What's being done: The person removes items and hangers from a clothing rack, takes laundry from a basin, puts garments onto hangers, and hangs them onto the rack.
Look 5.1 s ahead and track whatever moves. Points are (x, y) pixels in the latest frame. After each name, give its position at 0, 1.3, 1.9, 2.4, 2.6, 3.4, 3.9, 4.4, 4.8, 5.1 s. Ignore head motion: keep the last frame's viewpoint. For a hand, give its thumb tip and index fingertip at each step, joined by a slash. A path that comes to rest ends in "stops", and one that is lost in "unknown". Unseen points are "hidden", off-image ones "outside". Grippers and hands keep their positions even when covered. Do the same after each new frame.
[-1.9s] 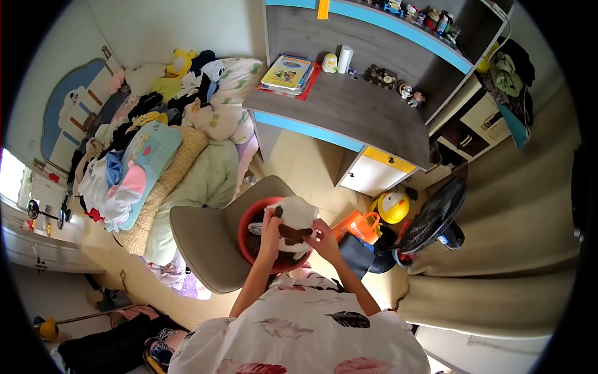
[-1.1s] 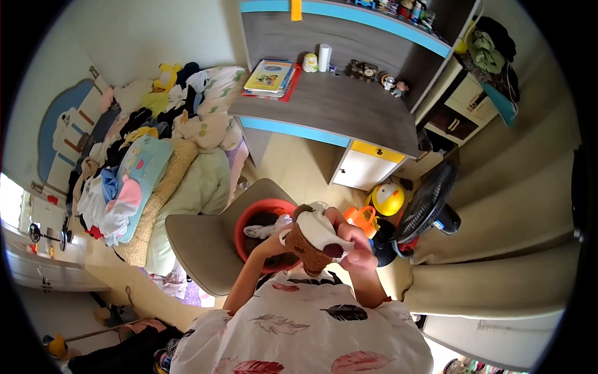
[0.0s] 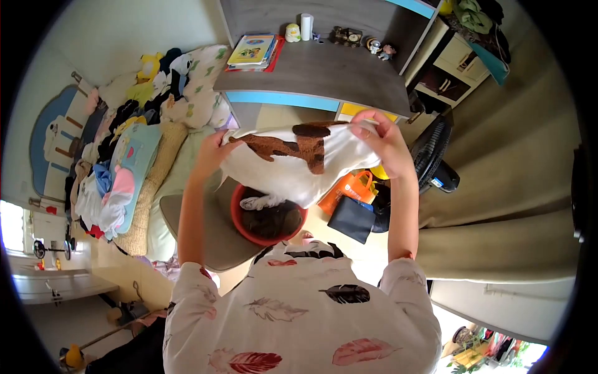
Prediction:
white shirt with brown reindeer: (294, 161) (212, 350) outside outside outside outside outside outside outside outside
left hand: (238, 140)/(232, 134) (210, 371)/(203, 364) outside/(269, 370) outside outside outside outside outside outside outside
right hand: (355, 132)/(355, 121) (205, 318)/(195, 318) outside outside outside outside outside outside outside outside

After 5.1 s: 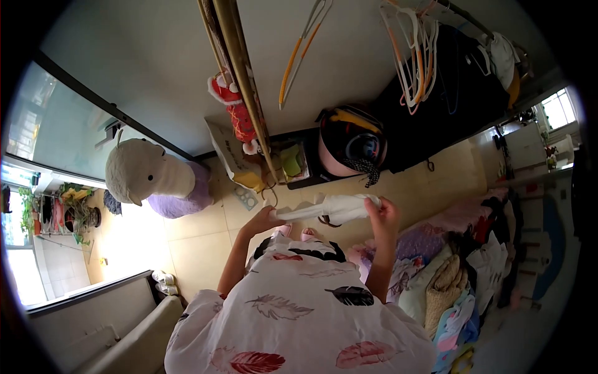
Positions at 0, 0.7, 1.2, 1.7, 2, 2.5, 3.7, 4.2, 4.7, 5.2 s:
white shirt with brown reindeer: (332, 209) (319, 207) (302, 201) (280, 207) (266, 217) (257, 211) (256, 205) (253, 210) (262, 209) (273, 212)
white and orange hanger: (301, 51) (301, 51) (301, 51) (301, 51) (305, 50) (348, 86) (276, 222) (289, 195) (306, 206) (252, 189)
left hand: (278, 221)/(276, 208) (265, 207)/(272, 204) (255, 225)/(250, 222) (257, 201)/(266, 196) (262, 205)/(270, 206) (241, 195)/(248, 187) (237, 200)/(230, 196) (236, 199)/(229, 201) (244, 208)/(232, 210) (204, 205)/(201, 201)
right hand: (369, 199)/(371, 209) (368, 196)/(372, 203) (365, 173)/(367, 177) (309, 126)/(322, 107) (300, 29)/(319, 23) (382, 115)/(375, 98) (313, 227)/(305, 224) (364, 238)/(351, 225) (280, 197)/(279, 186) (346, 194)/(349, 187)

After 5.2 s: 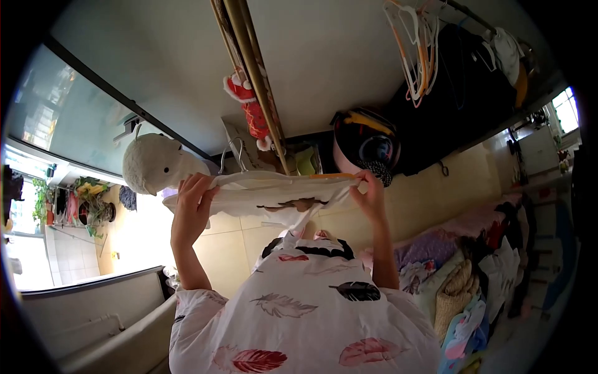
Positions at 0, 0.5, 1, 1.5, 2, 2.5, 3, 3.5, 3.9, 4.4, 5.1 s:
white shirt with brown reindeer: (280, 198) (295, 181) (316, 180) (339, 192) (337, 185) (329, 200) (357, 145) (310, 80) (307, 96) (311, 91) (311, 91)
white and orange hanger: (262, 178) (293, 166) (348, 164) (383, 172) (373, 175) (350, 171) (345, 45) (289, 4) (293, 9) stops
white and orange hanger: hidden hidden hidden hidden hidden hidden (413, 29) (413, 29) (413, 29) (420, 29) (438, 92)
left hand: (214, 187)/(211, 183) (262, 173)/(259, 166) (266, 172)/(275, 150) (284, 156)/(289, 139) (327, 160)/(330, 138) (336, 120)/(344, 101) (305, 175)/(311, 169) (312, 204)/(320, 201) (311, 197)/(318, 193) (324, 201)/(329, 198) (341, 201)/(348, 201)
right hand: (353, 186)/(356, 180) (349, 173)/(356, 163) (379, 177)/(390, 149) (403, 195)/(409, 172) (388, 198)/(391, 179) (374, 193)/(369, 175) (373, 68)/(371, 57) (307, 21)/(307, 15) (325, 49)/(332, 39) (417, 48)/(424, 50) (453, 144)/(450, 145)

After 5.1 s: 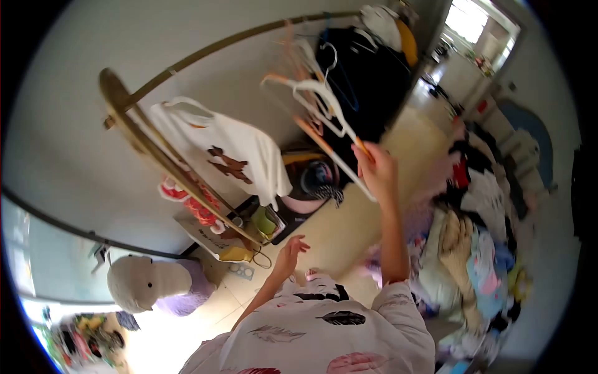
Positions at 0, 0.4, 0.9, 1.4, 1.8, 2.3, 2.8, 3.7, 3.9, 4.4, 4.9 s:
white and orange hanger: (322, 117) (379, 280) outside outside outside outside outside hidden hidden hidden hidden
black pants: hidden hidden hidden (406, 370) (401, 366) outside outside outside outside outside outside
left hand: (300, 244)/(307, 240) (349, 274)/(356, 282) (385, 367)/(377, 368) (365, 371)/(367, 368) (383, 361)/(385, 358) (422, 364)/(423, 364) outside unknown
right hand: (358, 149)/(358, 151) (390, 319)/(384, 315) outside outside outside outside outside unknown

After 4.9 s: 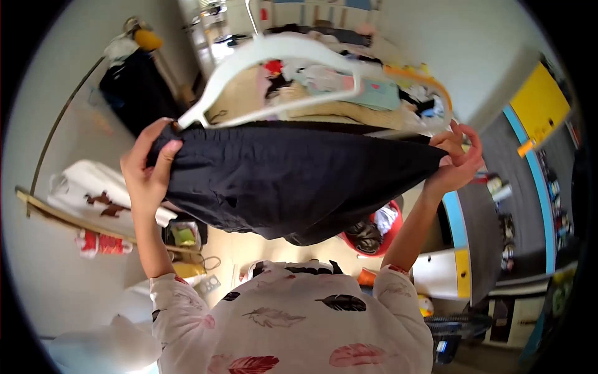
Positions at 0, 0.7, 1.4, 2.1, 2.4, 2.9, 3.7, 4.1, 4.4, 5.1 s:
white and orange hanger: (299, 75) (102, 205) (86, 234) (96, 165) (106, 156) (107, 148) (119, 152) (125, 160) (125, 158) (131, 134)
black pants: (294, 178) (152, 238) (132, 248) (138, 193) (146, 183) (152, 182) (162, 192) (178, 189) (180, 192) (180, 171)
left hand: (176, 140)/(166, 123) (91, 251)/(83, 240) (83, 261)/(80, 255) (87, 197)/(82, 192) (90, 186)/(82, 177) (97, 184)/(90, 176) (107, 189)/(105, 183) (128, 176)/(123, 169) (123, 172)/(119, 165) (106, 193)/(102, 184)
right hand: (481, 160)/(459, 128) (191, 145)/(192, 150) (118, 199)/(121, 192) (139, 124)/(138, 123) (164, 111)/(167, 114) (150, 103)/(152, 104) (147, 108)/(144, 111) (135, 144)/(130, 143) (135, 155)/(134, 150) (138, 126)/(139, 126)

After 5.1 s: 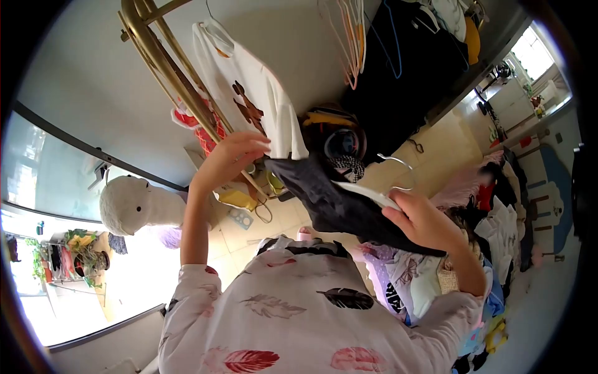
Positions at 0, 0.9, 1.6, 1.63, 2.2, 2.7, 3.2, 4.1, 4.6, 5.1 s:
white and orange hanger: (374, 194) (257, 26) (220, 21) (220, 21) (220, 21) (220, 21) hidden hidden hidden hidden
black pants: (346, 208) (306, 119) (262, 84) stops
thin pink hanger: (339, 47) (339, 47) (339, 47) (339, 47) (357, 30) (368, 86) (339, 299) outside (330, 369) outside
dark brown garment: hidden hidden hidden hidden hidden hidden (342, 360) (342, 360) (347, 358) outside
left hand: (259, 159)/(267, 146) (246, 117)/(252, 86) (247, 126)/(249, 103) (250, 127)/(255, 105) (309, 156)/(319, 151) (317, 190)/(331, 183) (336, 287)/(344, 279) (321, 354)/(319, 352) (325, 356)/(324, 354) (336, 359)/(336, 357)
right hand: (390, 205)/(391, 199) (256, 25)/(276, 37) outside outside (358, 11)/(359, 13) (373, 70)/(371, 65) (337, 332)/(347, 326) outside (336, 359)/(337, 359) outside

